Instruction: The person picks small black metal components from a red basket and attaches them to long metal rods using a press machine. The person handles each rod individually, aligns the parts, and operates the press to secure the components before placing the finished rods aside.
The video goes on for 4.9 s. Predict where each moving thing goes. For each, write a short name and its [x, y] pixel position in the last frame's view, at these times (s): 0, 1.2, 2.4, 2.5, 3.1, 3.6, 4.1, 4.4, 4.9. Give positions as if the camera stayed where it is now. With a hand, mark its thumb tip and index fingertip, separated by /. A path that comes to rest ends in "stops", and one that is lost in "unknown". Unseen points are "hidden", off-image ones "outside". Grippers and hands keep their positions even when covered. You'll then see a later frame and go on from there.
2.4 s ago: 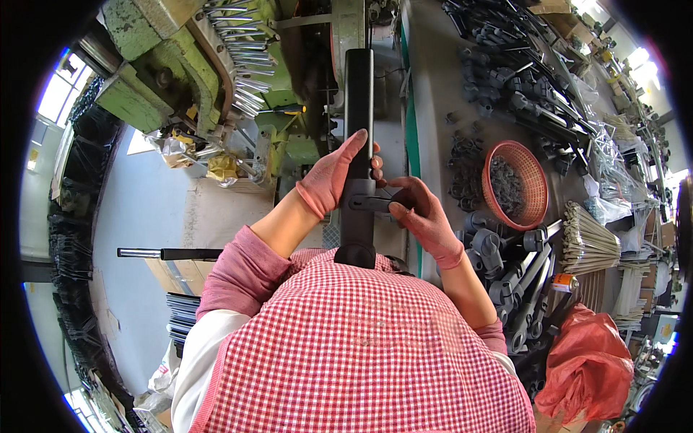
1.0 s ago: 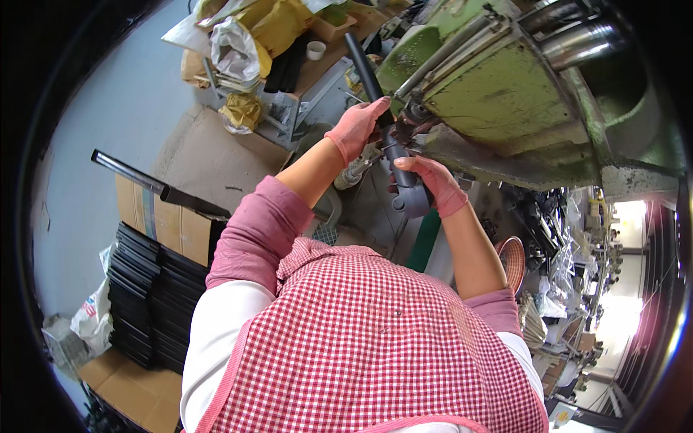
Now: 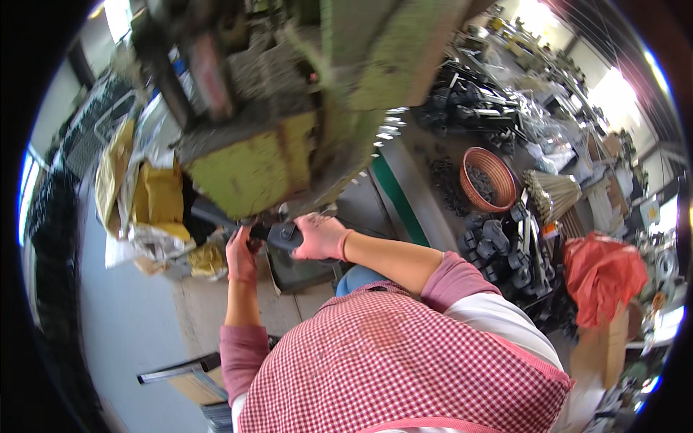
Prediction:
black rod with grey hinge joint: [253, 228] [478, 89] hidden hidden hidden hidden hidden hidden hidden
black rod with grey hinge joint: hidden [530, 203] [431, 190] [423, 191] [394, 182] [386, 193] [368, 214] [344, 223] [268, 206]
small black clip: hidden hidden hidden hidden hidden [422, 214] [388, 225] [362, 224] [325, 225]
left hand: [244, 224]/[251, 223] [314, 297]/[312, 302] [426, 170]/[429, 175] [417, 172]/[419, 175] [385, 162]/[386, 178] [398, 179]/[393, 180] [368, 184]/[368, 187] [314, 201]/[313, 199] [270, 238]/[269, 227]
right hand: [296, 253]/[298, 226] [501, 139]/[510, 139] [438, 217]/[443, 209] [435, 215]/[443, 211] [433, 210]/[441, 209] [434, 217]/[424, 215] [396, 232]/[393, 222] [355, 245]/[353, 226] [294, 220]/[294, 218]

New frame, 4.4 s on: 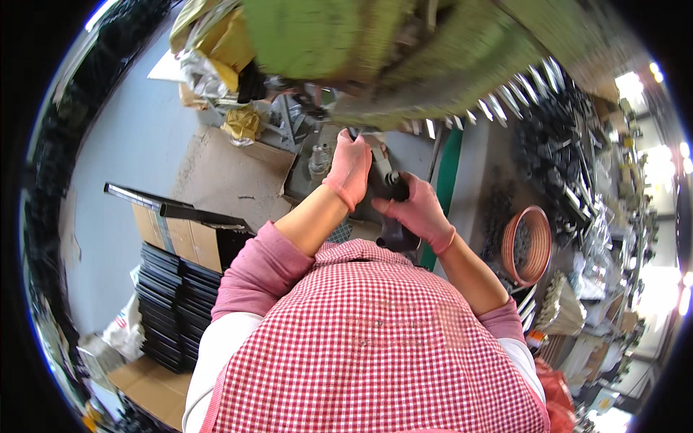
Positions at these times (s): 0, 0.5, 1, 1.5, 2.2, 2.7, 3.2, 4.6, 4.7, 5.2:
black rod with grey hinge joint: [381, 173] [324, 104] [307, 123] [292, 118] [441, 207] hidden hidden hidden hidden hidden
black rod with grey hinge joint: [514, 314] [514, 314] [514, 314] [514, 314] [514, 314] [514, 314] [531, 292] [458, 183] [462, 182] [414, 176]
small black clip: [397, 187] [363, 160] [331, 137] [329, 139] hidden hidden hidden hidden hidden hidden
small black clip: hidden hidden hidden hidden hidden hidden hidden [463, 226] [456, 227] [425, 194]
left hand: [370, 130]/[370, 129] [300, 132]/[309, 123] [304, 106]/[308, 120] [288, 112]/[291, 119] [240, 171]/[236, 184] [337, 216]/[331, 207] [485, 218]/[483, 227] [471, 178]/[466, 178] [475, 178]/[470, 177] [427, 148]/[416, 144]
right hand: [374, 200]/[387, 183] [337, 132]/[339, 132] [317, 160]/[338, 140] [319, 168]/[343, 143] [435, 227]/[438, 225] [527, 267]/[538, 270] [521, 295]/[523, 292] [467, 240]/[462, 232] [466, 239]/[460, 227] [416, 212]/[430, 195]

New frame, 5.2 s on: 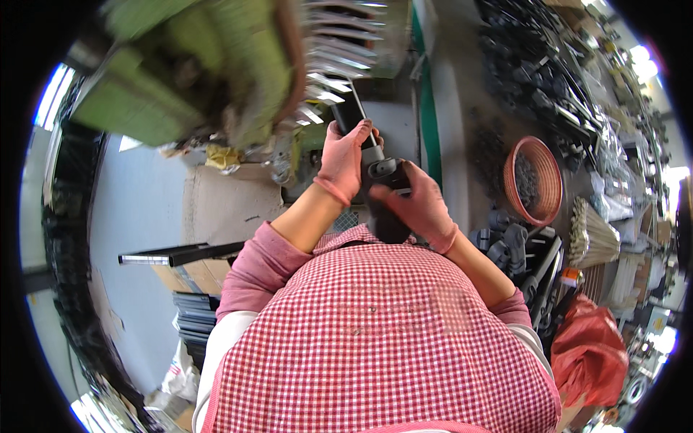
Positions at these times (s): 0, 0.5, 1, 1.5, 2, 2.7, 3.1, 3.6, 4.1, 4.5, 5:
black rod with grey hinge joint: [366, 154] [272, 144] [247, 138] [247, 144] [261, 141] hidden hidden hidden hidden hidden hidden
black rod with grey hinge joint: hidden hidden hidden hidden hidden [547, 265] [543, 263] [447, 151] [414, 144] [417, 145] [366, 168]
small black clip: [384, 168] [327, 153] [276, 143] [277, 153] hidden hidden hidden hidden hidden hidden hidden
small black clip: hidden hidden hidden hidden hidden hidden hidden hidden [483, 196] [428, 177] [383, 189]
left hand: [368, 121]/[359, 121] [236, 154]/[243, 145] [238, 128]/[242, 127] [233, 137]/[238, 140] [206, 134]/[215, 137] [332, 198]/[336, 200] [478, 191]/[476, 202] [443, 135]/[451, 145] [411, 139]/[419, 148] [416, 138]/[423, 149] [368, 133]/[376, 144]
right hand: [380, 190]/[393, 166] [274, 159]/[272, 143] [272, 175]/[287, 145] [275, 181]/[290, 146] [297, 186]/[324, 160] [539, 251]/[545, 255] [537, 252]/[530, 257] [499, 206]/[503, 206] [479, 201]/[483, 200] [440, 187]/[429, 180] [397, 186]/[392, 182]

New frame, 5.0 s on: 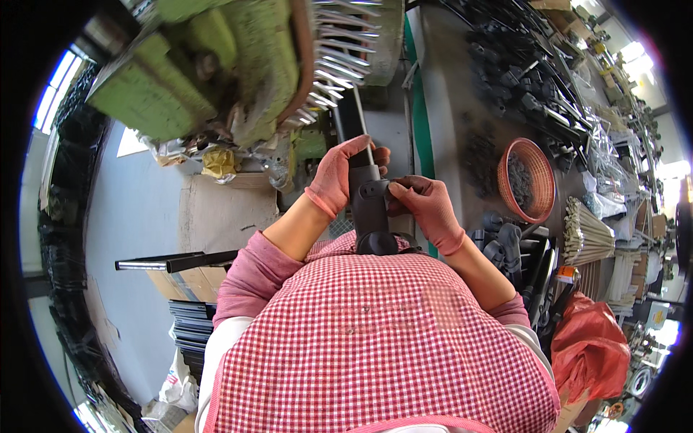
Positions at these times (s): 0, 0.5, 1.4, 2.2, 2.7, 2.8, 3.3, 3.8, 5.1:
black rod with grey hinge joint: [363, 168] [276, 146] [248, 144] [250, 147] [498, 138] [533, 94] hidden hidden hidden
black rod with grey hinge joint: hidden hidden hidden hidden hidden hidden [512, 272] [512, 268] [413, 137]
small black clip: [379, 191] [339, 173] [280, 150] hidden hidden hidden hidden hidden hidden
left hand: [364, 137]/[371, 147] [246, 158]/[257, 151] [240, 134]/[251, 135] [207, 129]/[223, 123] [285, 223]/[285, 231] [305, 225]/[304, 233] [325, 207]/[326, 211] [322, 173]/[325, 171] [420, 101]/[429, 109]
right hand: [393, 187]/[387, 184] [283, 164]/[286, 157] [271, 178]/[284, 154] [278, 180]/[298, 157] [486, 146]/[486, 145] [526, 103]/[526, 104] [515, 268]/[517, 262] [505, 273]/[517, 259] [476, 194]/[484, 196]

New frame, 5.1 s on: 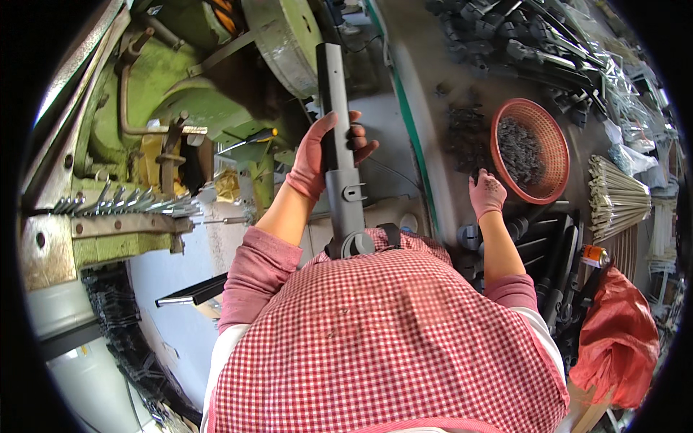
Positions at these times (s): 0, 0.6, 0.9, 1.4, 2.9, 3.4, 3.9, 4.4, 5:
black rod with grey hinge joint: [340, 157] [331, 163] [319, 175] [273, 197] [214, 202] [208, 199] [461, 117] hidden hidden
black rod with grey hinge joint: hidden hidden hidden hidden hidden hidden hidden [561, 281] [409, 166]
small black clip: hidden [430, 179] [349, 208] [289, 205] [236, 198] hidden hidden hidden hidden
left hand: [334, 114]/[355, 116] [336, 142]/[350, 150] [323, 156]/[335, 162] [249, 172]/[257, 174] [206, 195]/[209, 197] [183, 192]/[190, 187] [264, 269]/[265, 273] [302, 224]/[303, 228] [427, 134]/[431, 144]
right hand: [471, 177]/[483, 176] [439, 189]/[436, 180] [361, 209]/[355, 201] [287, 227]/[295, 194] [240, 229]/[241, 194] [218, 234]/[229, 202] [442, 128]/[442, 128] [556, 281]/[560, 283] [445, 189]/[449, 183]

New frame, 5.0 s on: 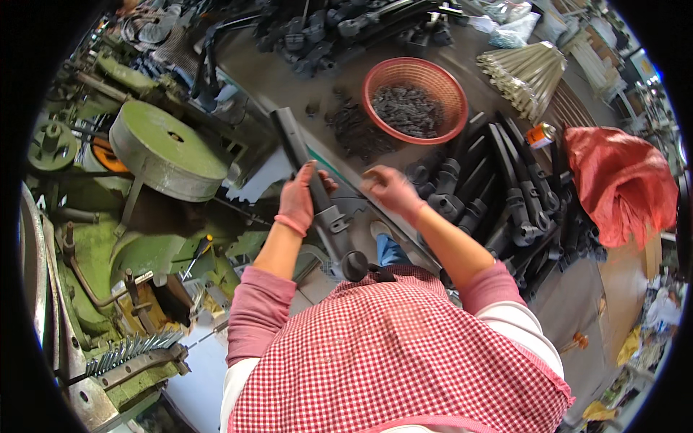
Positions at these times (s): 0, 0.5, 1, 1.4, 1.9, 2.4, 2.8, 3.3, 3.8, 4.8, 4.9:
black rod with grey hinge joint: [316, 195] [273, 243] [250, 258] [237, 293] [186, 318] [197, 321] [199, 319] [197, 330] [277, 267] hidden hidden
small black clip: hidden [361, 172] [293, 266] [253, 286] [228, 299] [209, 309] [213, 306] hidden hidden hidden hidden
left hand: [311, 160]/[321, 165] [256, 219]/[269, 219] [221, 240]/[244, 242] [204, 292]/[213, 282] [202, 339]/[200, 323] [182, 317]/[187, 311] [190, 314]/[195, 311] [185, 326]/[192, 319] [248, 246]/[260, 254] [303, 221]/[312, 221] [321, 209]/[331, 212]
right hand: [361, 189]/[364, 182] [361, 182]/[362, 176] [293, 257]/[292, 256] [265, 314]/[258, 283] [205, 319]/[210, 314] [224, 331]/[215, 309] [230, 329]/[218, 303] [224, 340]/[224, 315] [311, 292]/[319, 262] [514, 198]/[518, 194] [500, 203]/[508, 196]

